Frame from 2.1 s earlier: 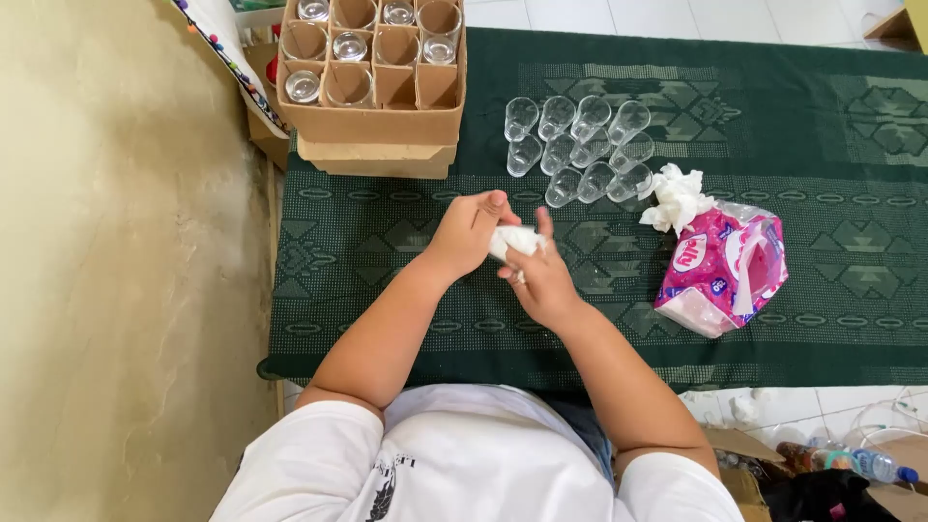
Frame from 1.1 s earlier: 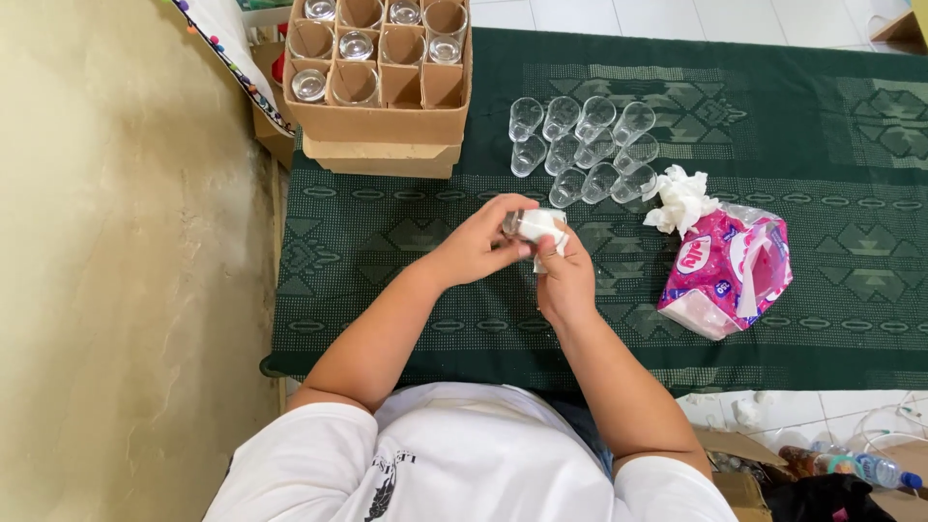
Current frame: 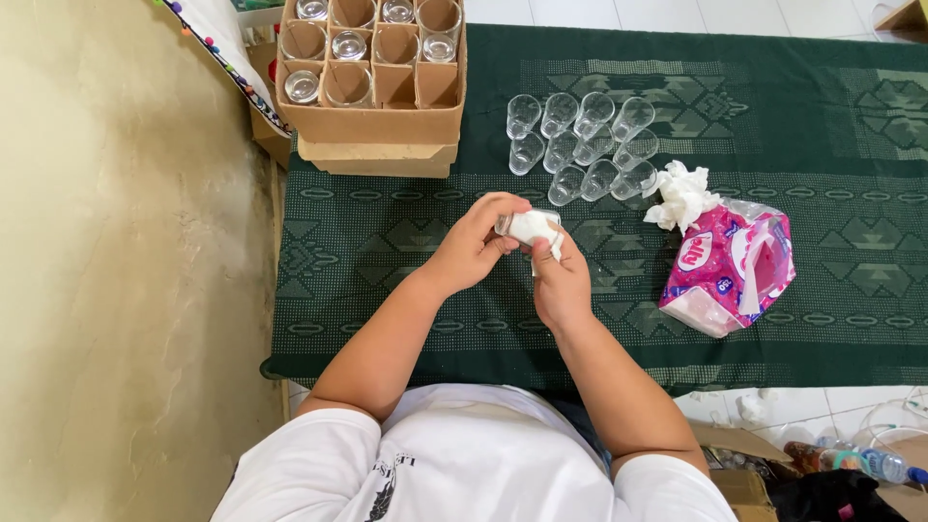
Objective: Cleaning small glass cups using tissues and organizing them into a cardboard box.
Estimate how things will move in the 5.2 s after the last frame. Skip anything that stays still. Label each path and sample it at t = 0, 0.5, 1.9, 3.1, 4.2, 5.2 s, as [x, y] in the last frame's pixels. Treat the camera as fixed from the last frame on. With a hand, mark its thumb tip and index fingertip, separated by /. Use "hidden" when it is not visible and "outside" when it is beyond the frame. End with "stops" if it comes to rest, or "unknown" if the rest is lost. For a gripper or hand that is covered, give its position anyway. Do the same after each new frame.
small clear glass cup: [525, 226] [523, 241] [522, 235] [511, 236] [522, 240] [517, 253]
white tissue: [535, 229] [527, 246] [532, 232] [607, 186] [544, 236] [578, 247]
left hand: [517, 234]/[527, 202] [504, 223]/[513, 219] [502, 226]/[511, 208] [492, 212]/[517, 246] [531, 262]/[526, 215] [540, 288]/[527, 224]
right hand: [539, 239]/[532, 219] [501, 269]/[517, 249] [513, 260]/[518, 235] [566, 213]/[570, 201] [549, 240]/[552, 227] [615, 236]/[620, 228]

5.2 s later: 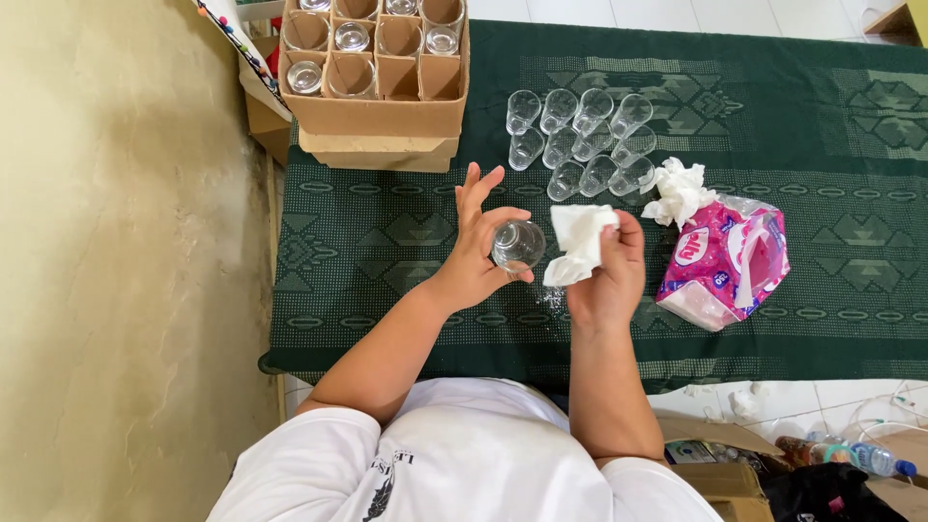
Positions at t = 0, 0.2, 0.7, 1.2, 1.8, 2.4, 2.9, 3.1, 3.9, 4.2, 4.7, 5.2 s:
small clear glass cup: [518, 245] [525, 246] [529, 257] [505, 231] [501, 237] [526, 268] [513, 245] [508, 249] [491, 269] [487, 262] [504, 237] [492, 250]
white tissue: [577, 241] [567, 233] [558, 265] [516, 266] [525, 278] [554, 264] [573, 240] [542, 249] [510, 271] [494, 272] [512, 239] [492, 260]
left hand: [540, 279]/[527, 216] [545, 279]/[534, 218] [553, 296]/[541, 240] [503, 262]/[508, 196] [536, 267]/[519, 207] [549, 284]/[545, 246] [534, 273]/[528, 206] [534, 288]/[521, 226] [507, 280]/[516, 245] [501, 236]/[499, 251] [494, 250]/[500, 218] [483, 208]/[489, 234]
right hand: [614, 230]/[618, 222] [590, 237]/[599, 223] [542, 258]/[564, 233] [509, 276]/[534, 240] [517, 268]/[533, 235] [543, 239]/[542, 228] [572, 236]/[602, 229] [540, 258]/[551, 261] [505, 305]/[491, 275] [485, 289]/[485, 277] [510, 265]/[501, 234] [503, 273]/[495, 255]

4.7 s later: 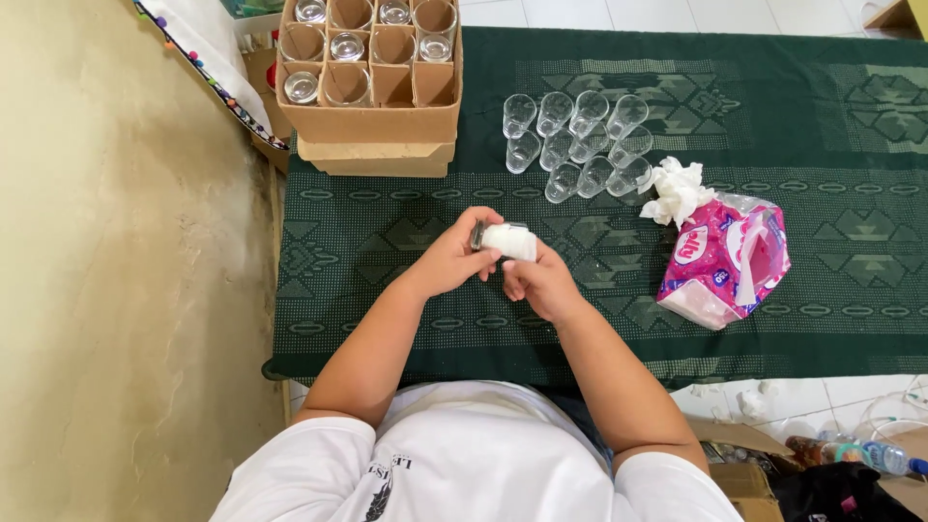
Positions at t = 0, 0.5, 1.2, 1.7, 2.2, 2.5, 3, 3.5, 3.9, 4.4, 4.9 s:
small clear glass cup: [502, 241] [491, 253] [514, 238] [517, 236] [511, 223] [519, 209] [526, 186] stops
white tissue: [510, 242] [491, 263] [521, 241] [562, 238] [538, 228] [522, 237] [531, 211] [532, 215] [512, 220] [497, 229] [441, 178]
left hand: [493, 253]/[497, 222] [480, 212]/[487, 238] [509, 253]/[511, 224] [518, 255]/[509, 224] [512, 246]/[504, 209] [525, 233]/[510, 194] [524, 209]/[512, 177] [516, 206]/[507, 185] [493, 213]/[499, 204] [482, 216]/[490, 200] [417, 164]/[415, 157]
right hand: [509, 268]/[499, 237] [501, 277]/[493, 259] [551, 232]/[529, 244] [600, 238]/[570, 226] [526, 246]/[533, 228] [523, 237]/[520, 231] [529, 211]/[542, 198] [544, 215]/[550, 202] [535, 226]/[541, 225] [517, 240]/[530, 243] [453, 178]/[475, 167]

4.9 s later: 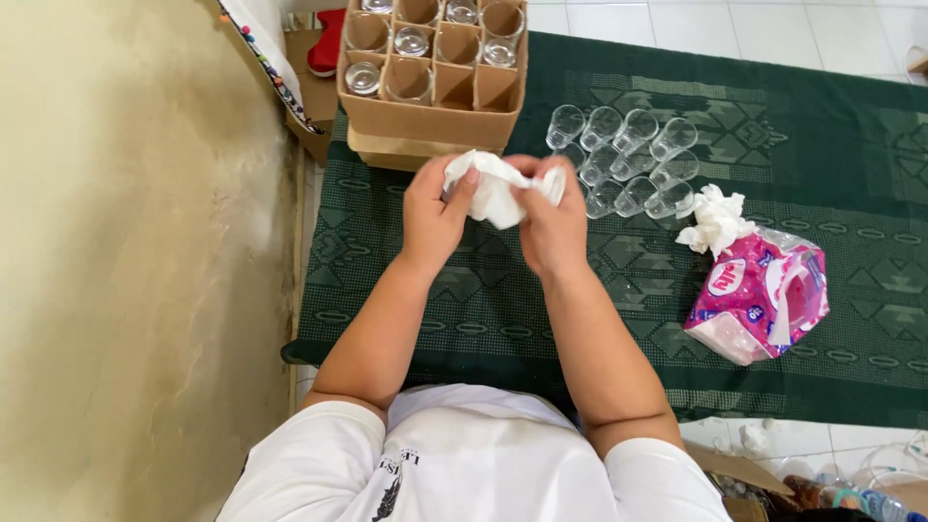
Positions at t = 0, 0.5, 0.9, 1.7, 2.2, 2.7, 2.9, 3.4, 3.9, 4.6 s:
white tissue: [497, 186] [468, 80] [467, 85] [466, 94] [551, 171] [612, 259] [609, 277] [639, 255] [600, 261] [598, 257]
small clear glass cup: [409, 81] [409, 81] [421, 77] [429, 42] [546, 116] [622, 221] [620, 242] [593, 261] [588, 269] [590, 258]
left hand: [475, 170]/[472, 161] [410, 100]/[413, 88] [428, 94]/[423, 102] [436, 59]/[444, 43] [569, 143]/[548, 82] [621, 232]/[610, 182] [613, 247]/[609, 206] [582, 246]/[586, 237] [568, 250]/[586, 246] [571, 280]/[583, 238]
right hand: [509, 188]/[534, 179] [450, 69]/[456, 71] [440, 77]/[451, 72] [460, 18]/[456, 26] [594, 84]/[574, 104] [664, 196]/[644, 212] [665, 226]/[640, 227] [619, 254]/[637, 259] [599, 270]/[606, 241] [607, 277]/[620, 240]

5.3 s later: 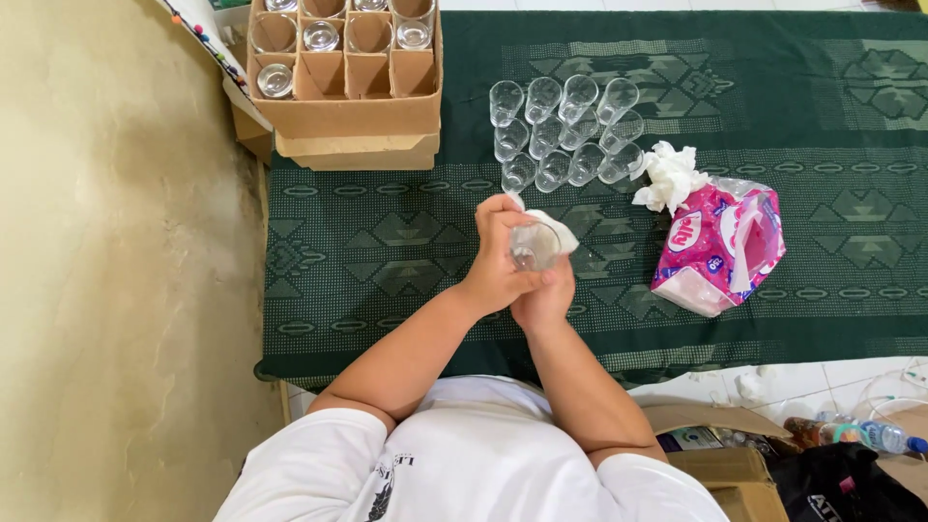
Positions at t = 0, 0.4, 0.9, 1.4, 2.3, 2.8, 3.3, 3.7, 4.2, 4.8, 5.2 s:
white tissue: [552, 232] [536, 226] [542, 226] [526, 220] [522, 268] [531, 235] [513, 244] [528, 238] [525, 253] [526, 249] [523, 245]
small clear glass cup: [534, 245] [532, 255] [524, 265] [498, 242] [509, 262] [518, 235] [504, 244] [513, 232] [512, 255] stops
left hand: [557, 281]/[531, 225] [552, 292]/[531, 227] [549, 299]/[527, 239] [524, 277]/[503, 221] [522, 241]/[515, 259] [505, 246]/[519, 215] [492, 211]/[487, 254] [510, 236]/[505, 213] [497, 230]/[515, 240] [514, 301]/[524, 211] [517, 262]/[521, 227]
right hand: [555, 248]/[554, 221] [549, 227]/[535, 238] [549, 223]/[534, 233] [520, 264]/[522, 259] [505, 298]/[505, 302] [523, 257]/[511, 239] [524, 258]/[510, 252] [510, 244]/[520, 245] [511, 264]/[506, 267] [519, 273]/[514, 286] [504, 273]/[514, 295]

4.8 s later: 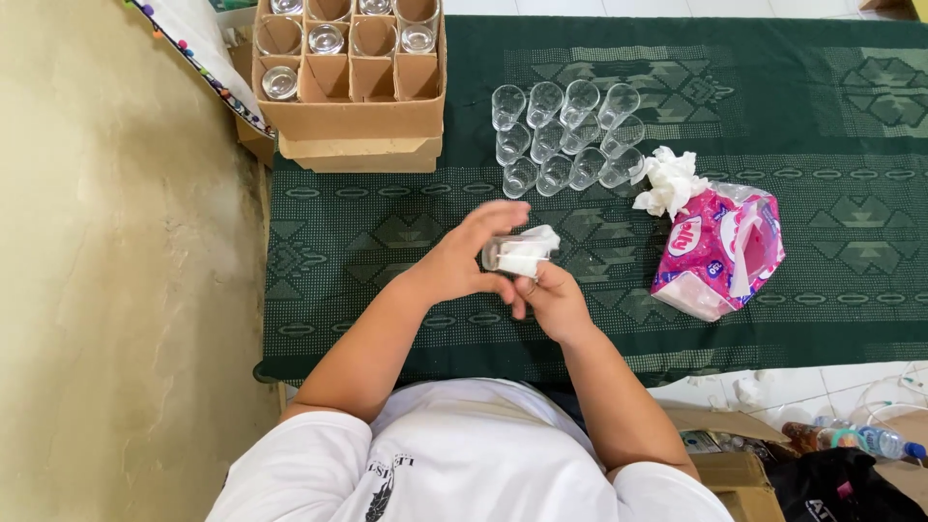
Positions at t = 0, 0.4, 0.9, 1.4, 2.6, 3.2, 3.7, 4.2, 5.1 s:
white tissue: [526, 251] [523, 247] [535, 253] [527, 258] [515, 239] [551, 235] [515, 270] [532, 271] [534, 236]
small clear glass cup: [513, 254] [510, 250] [515, 251] [508, 257] [494, 244] [463, 250] [500, 249] [509, 261] [514, 264]
left hand: [514, 302]/[523, 213] [517, 263]/[521, 229] [515, 278]/[520, 237] [511, 272]/[517, 234] [489, 241]/[496, 232] [437, 221]/[483, 232] [480, 238]/[509, 229] [502, 275]/[512, 236] [528, 297]/[523, 249]
right hand: [519, 275]/[514, 288] [504, 275]/[514, 296] [511, 288]/[501, 283] [524, 306]/[537, 282] [494, 284]/[484, 257] [550, 248]/[551, 236] [508, 280]/[498, 267] [522, 292]/[506, 274] [548, 235]/[548, 207]

